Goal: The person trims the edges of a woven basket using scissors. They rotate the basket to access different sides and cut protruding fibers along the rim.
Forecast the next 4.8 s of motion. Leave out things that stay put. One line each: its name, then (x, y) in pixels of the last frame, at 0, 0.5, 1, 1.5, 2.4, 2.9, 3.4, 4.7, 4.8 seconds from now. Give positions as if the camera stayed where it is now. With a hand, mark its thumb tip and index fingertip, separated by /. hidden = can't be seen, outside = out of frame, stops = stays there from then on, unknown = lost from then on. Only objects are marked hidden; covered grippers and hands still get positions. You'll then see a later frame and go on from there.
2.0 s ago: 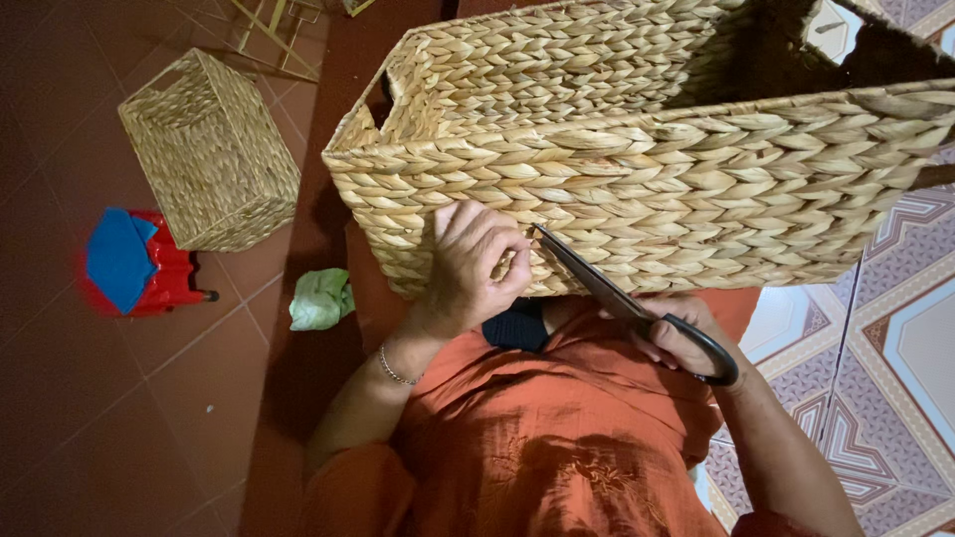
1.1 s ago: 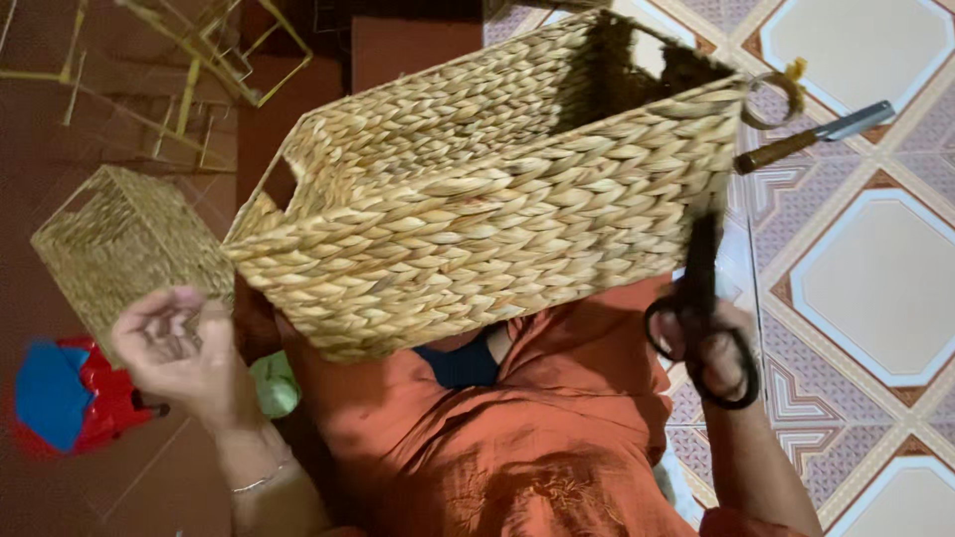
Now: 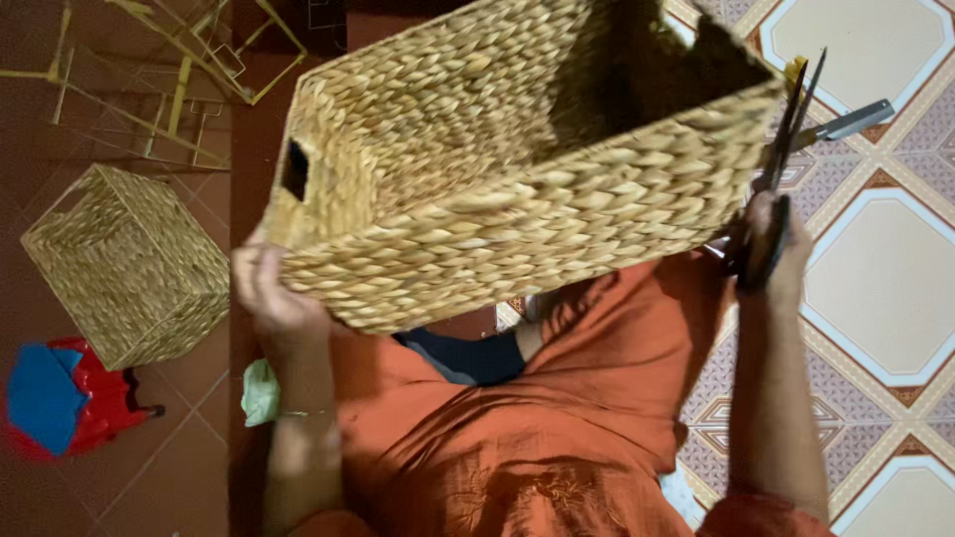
large rectangular woven basket: (515, 164) (539, 165) (529, 181) (515, 190) (544, 157) stops
large black scissors: (771, 194) (781, 202) (813, 198) (829, 249) (856, 231) (851, 241) (834, 226) (804, 186) (804, 193)
left hand: (274, 250)/(275, 252) (354, 271)/(344, 233) (355, 299)/(332, 252) (323, 271)/(320, 251) (609, 159)/(615, 157) (743, 80)/(736, 88) (739, 88)/(735, 95) (741, 74)/(727, 79) (719, 65)/(708, 74)
right hand: (762, 187)/(752, 187) (770, 189)/(757, 210) (790, 210)/(781, 206) (795, 249)/(802, 243) (890, 250)/(831, 213) (920, 251)/(818, 232) (913, 206)/(777, 214) (837, 141)/(760, 193) (827, 151)/(767, 202)

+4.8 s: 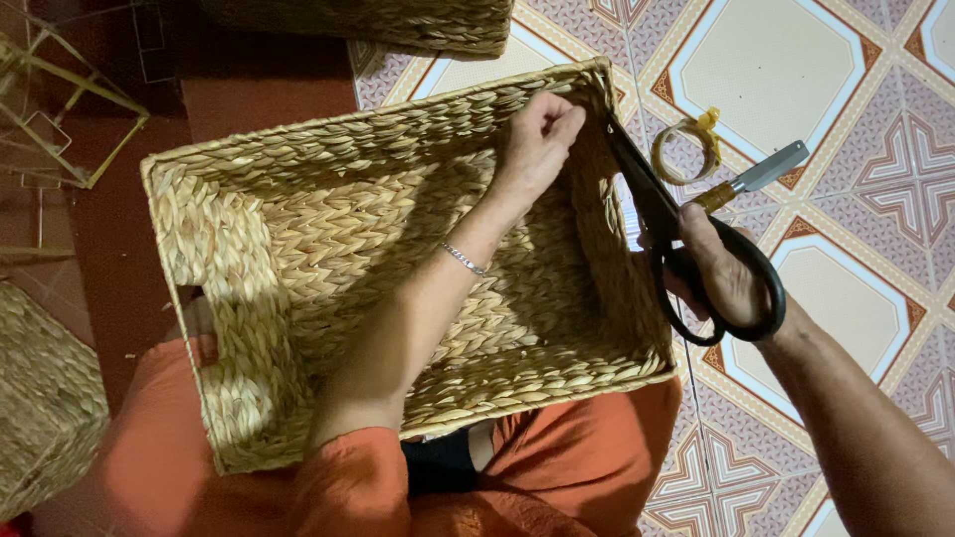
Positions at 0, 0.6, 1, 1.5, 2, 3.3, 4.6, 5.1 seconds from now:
large black scissors: (680, 242) (690, 241) (690, 233) (733, 263) (802, 304) (694, 328) (731, 335) (691, 305)
left hand: (582, 114)/(574, 122) (607, 126)/(599, 135) (603, 130)/(595, 137) (546, 85)/(539, 93) (491, 135)/(492, 142) (602, 192)/(598, 193) (595, 192)/(596, 193) (593, 191)/(585, 191)
right hand: (691, 205)/(651, 249) (702, 203)/(647, 247) (703, 194)/(652, 249) (765, 230)/(697, 250) (864, 300)/(759, 291) (702, 326)/(676, 350) (801, 353)/(691, 317) (716, 268)/(706, 358)

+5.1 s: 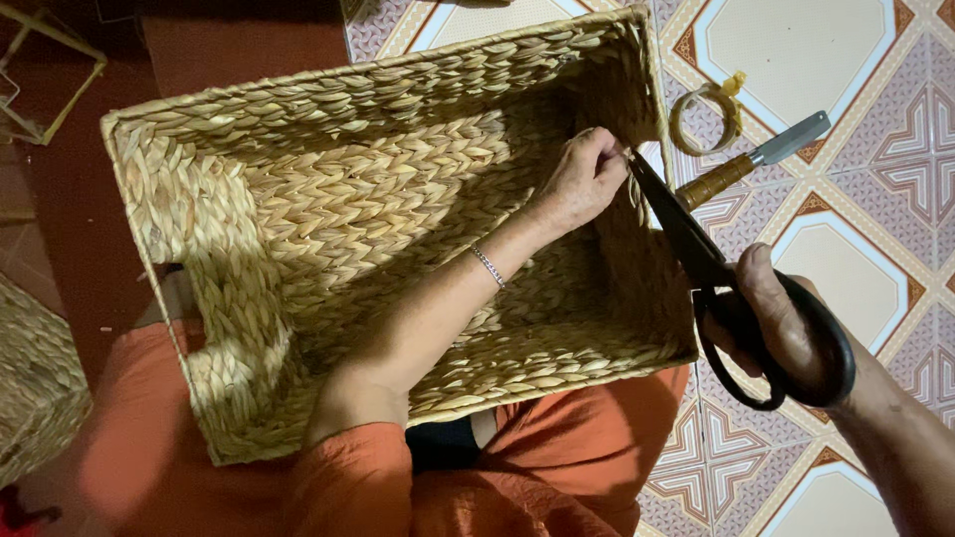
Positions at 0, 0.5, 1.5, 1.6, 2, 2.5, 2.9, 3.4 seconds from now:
large rectangular woven basket: (410, 239) (410, 239) (410, 239) (410, 239) (410, 239) (410, 239) (450, 254) (396, 341)
large black scissors: (724, 286) (697, 282) (792, 306) (791, 313) (744, 325) (731, 331) (710, 327) hidden
left hand: (617, 158)/(608, 158) (616, 156)/(609, 157) (589, 141)/(571, 154) (611, 168)/(596, 171) (638, 171)/(640, 171) (569, 234)/(590, 193) (572, 300)/(560, 301) (421, 282)/(420, 273)
right hand: (758, 249)/(732, 341) (712, 241)/(696, 326) (854, 320)/(742, 288) (843, 309)/(744, 291) (759, 321)/(724, 318) (729, 327)/(718, 334) (693, 345)/(691, 333) (678, 334)/(681, 326)

